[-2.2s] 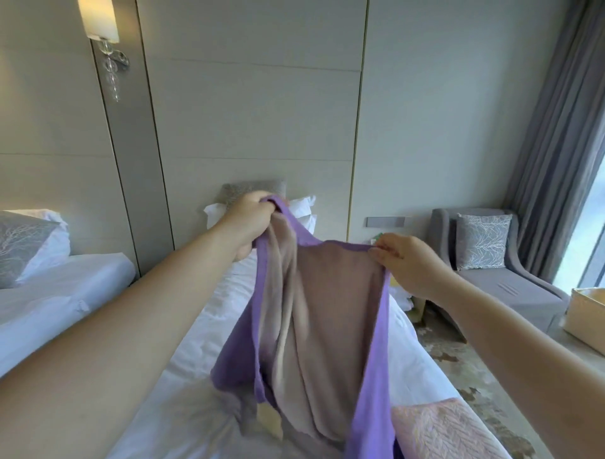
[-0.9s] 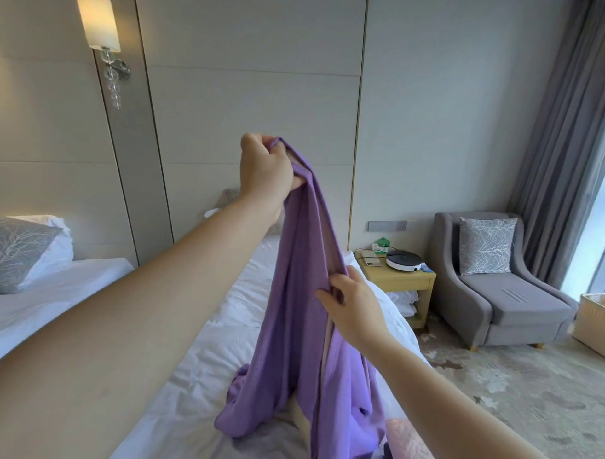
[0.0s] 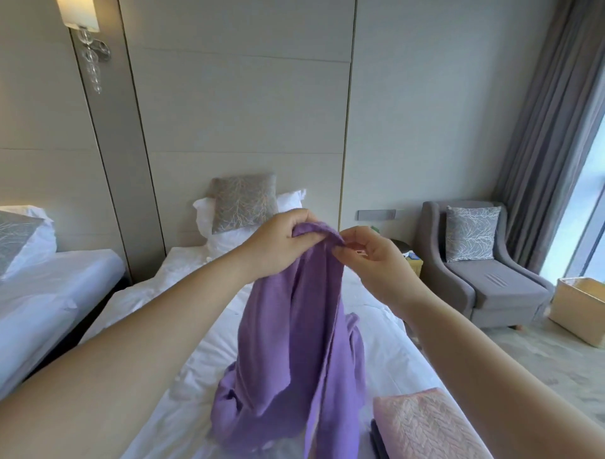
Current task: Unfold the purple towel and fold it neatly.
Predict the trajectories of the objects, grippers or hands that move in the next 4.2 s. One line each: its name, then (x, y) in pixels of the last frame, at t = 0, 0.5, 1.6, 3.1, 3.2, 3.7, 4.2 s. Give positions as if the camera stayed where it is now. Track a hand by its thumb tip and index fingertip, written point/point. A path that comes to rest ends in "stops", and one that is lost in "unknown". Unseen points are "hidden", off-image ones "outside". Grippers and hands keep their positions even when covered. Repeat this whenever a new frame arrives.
purple towel with yellow band: (293, 345) (285, 328) (258, 331) (241, 332) (242, 327) (246, 340) (269, 395)
left hand: (324, 231)/(322, 235) (321, 166)/(322, 163) (297, 162)/(291, 155) (251, 164)/(245, 163) (254, 157)/(246, 155) (173, 210)/(167, 208) (293, 268)/(298, 296)
right hand: (334, 249)/(329, 247) (314, 297)/(303, 290) (292, 266)/(300, 272) (267, 330)/(279, 327) (268, 331)/(277, 329) (328, 255)/(308, 263) (290, 280)/(284, 296)

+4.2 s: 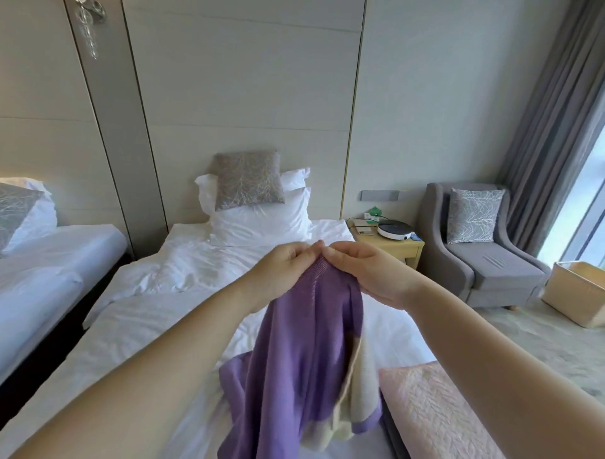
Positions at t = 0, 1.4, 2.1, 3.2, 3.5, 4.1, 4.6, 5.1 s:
purple towel with yellow band: (301, 360) (290, 361) (293, 379) (290, 378) (279, 358) (245, 327) (267, 375) (267, 349)
left hand: (323, 239)/(325, 267) (321, 261)/(323, 270) (318, 262)/(330, 265) (325, 264)/(326, 258) (313, 214)/(316, 208) (184, 141)/(181, 139) (317, 267)/(297, 273) (307, 221)/(298, 222)
right hand: (321, 250)/(311, 267) (331, 265)/(343, 250) (321, 277)/(334, 269) (321, 269)/(324, 266) (304, 283)/(304, 281) (315, 262)/(321, 264) (302, 252)/(302, 257) (297, 286)/(297, 278)

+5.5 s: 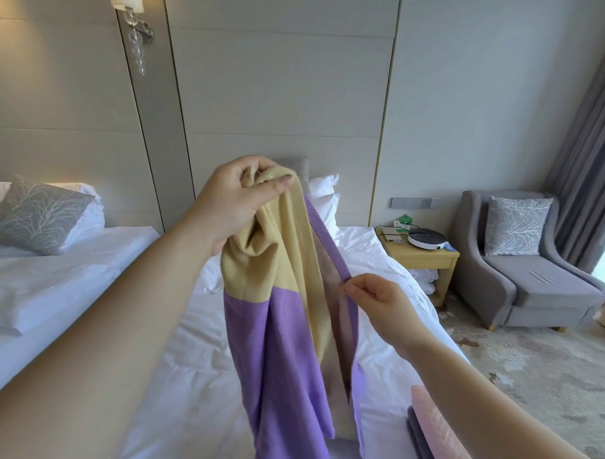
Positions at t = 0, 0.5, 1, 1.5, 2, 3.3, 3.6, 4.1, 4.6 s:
purple towel with yellow band: (285, 326) (271, 333) (295, 380) (299, 359) (280, 335) (288, 342) (301, 352) (326, 388) (336, 390)
left hand: (295, 179)/(286, 174) (285, 173)/(279, 168) (322, 249)/(319, 237) (337, 240)/(330, 240) (261, 177)/(253, 175) (279, 178)/(278, 189) (263, 203)/(261, 215) (349, 286)/(362, 277) (366, 297)/(361, 294)
right hand: (348, 289)/(342, 293) (312, 305)/(311, 306) (327, 258)/(325, 260) (331, 289)/(333, 289) (341, 292)/(344, 300) (369, 335)/(382, 342) (366, 316)/(369, 319) (346, 278)/(348, 283) (372, 304)/(375, 302)

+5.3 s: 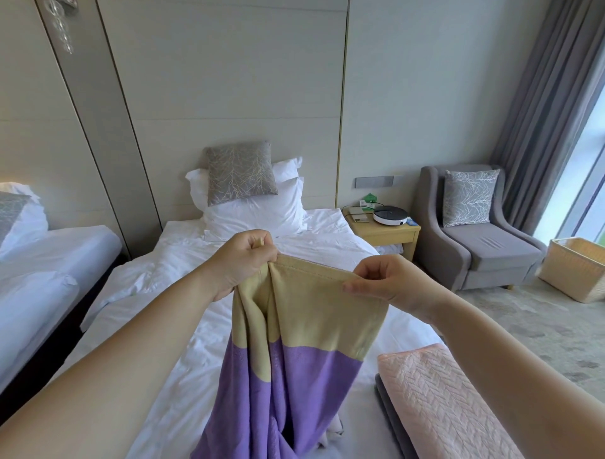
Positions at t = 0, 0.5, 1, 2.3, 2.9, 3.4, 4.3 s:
purple towel with yellow band: (291, 360) (294, 381) (282, 380) (263, 371) (241, 336) (257, 328) (258, 302)
left hand: (276, 255)/(268, 260) (330, 292)/(335, 277) (298, 245)/(283, 258) (263, 246)/(272, 236) (165, 170)/(175, 159) (125, 203)/(138, 198) (106, 201)/(105, 189)
right hand: (340, 289)/(352, 290) (318, 280)/(324, 284) (328, 269)/(322, 268) (287, 288)/(286, 290) (327, 361)/(338, 354) (376, 263)/(382, 261) (380, 195)/(387, 191)

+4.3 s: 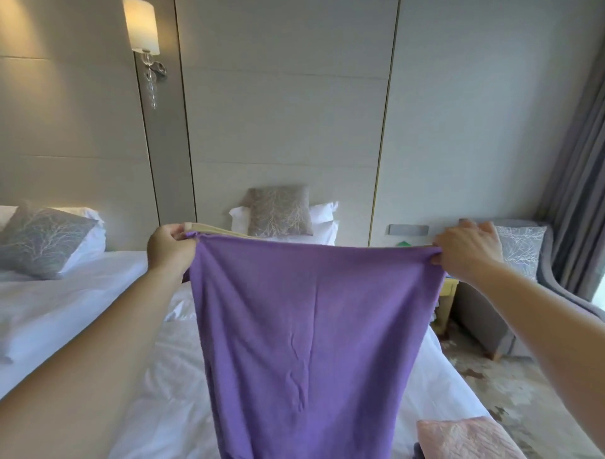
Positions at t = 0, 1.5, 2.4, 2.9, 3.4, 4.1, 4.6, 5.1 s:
purple towel with yellow band: (310, 345) (316, 411) (322, 396) (325, 398) (320, 395) (326, 409) (330, 399) (306, 354)
left hand: (190, 238)/(190, 228) (324, 297)/(330, 287) (328, 289)/(328, 281) (332, 275)/(334, 279) (320, 269)/(329, 248) (270, 256)/(286, 260) (334, 293)/(326, 292) (280, 232)/(268, 229)
right hand: (432, 252)/(439, 248) (331, 287)/(332, 287) (341, 282)/(337, 277) (335, 288)/(340, 278) (324, 317)/(326, 300) (363, 326)/(390, 335) (371, 343)/(384, 327) (399, 237)/(402, 243)

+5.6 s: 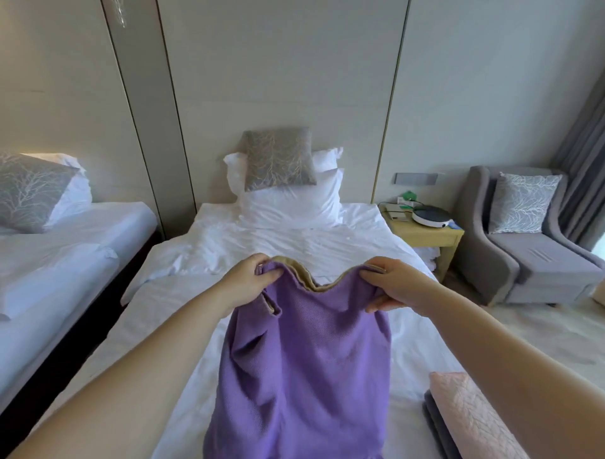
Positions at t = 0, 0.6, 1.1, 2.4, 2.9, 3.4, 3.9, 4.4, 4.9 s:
purple towel with yellow band: (304, 369) (304, 249) (301, 190) (296, 412) outside outside outside stops
left hand: (283, 268)/(279, 268) (276, 157)/(272, 153) (276, 110)/(275, 107) outside outside outside outside outside outside/(263, 450)
right hand: (359, 272)/(363, 276) (347, 163)/(343, 158) (357, 121)/(352, 117) outside outside outside outside outside outside/(346, 447)

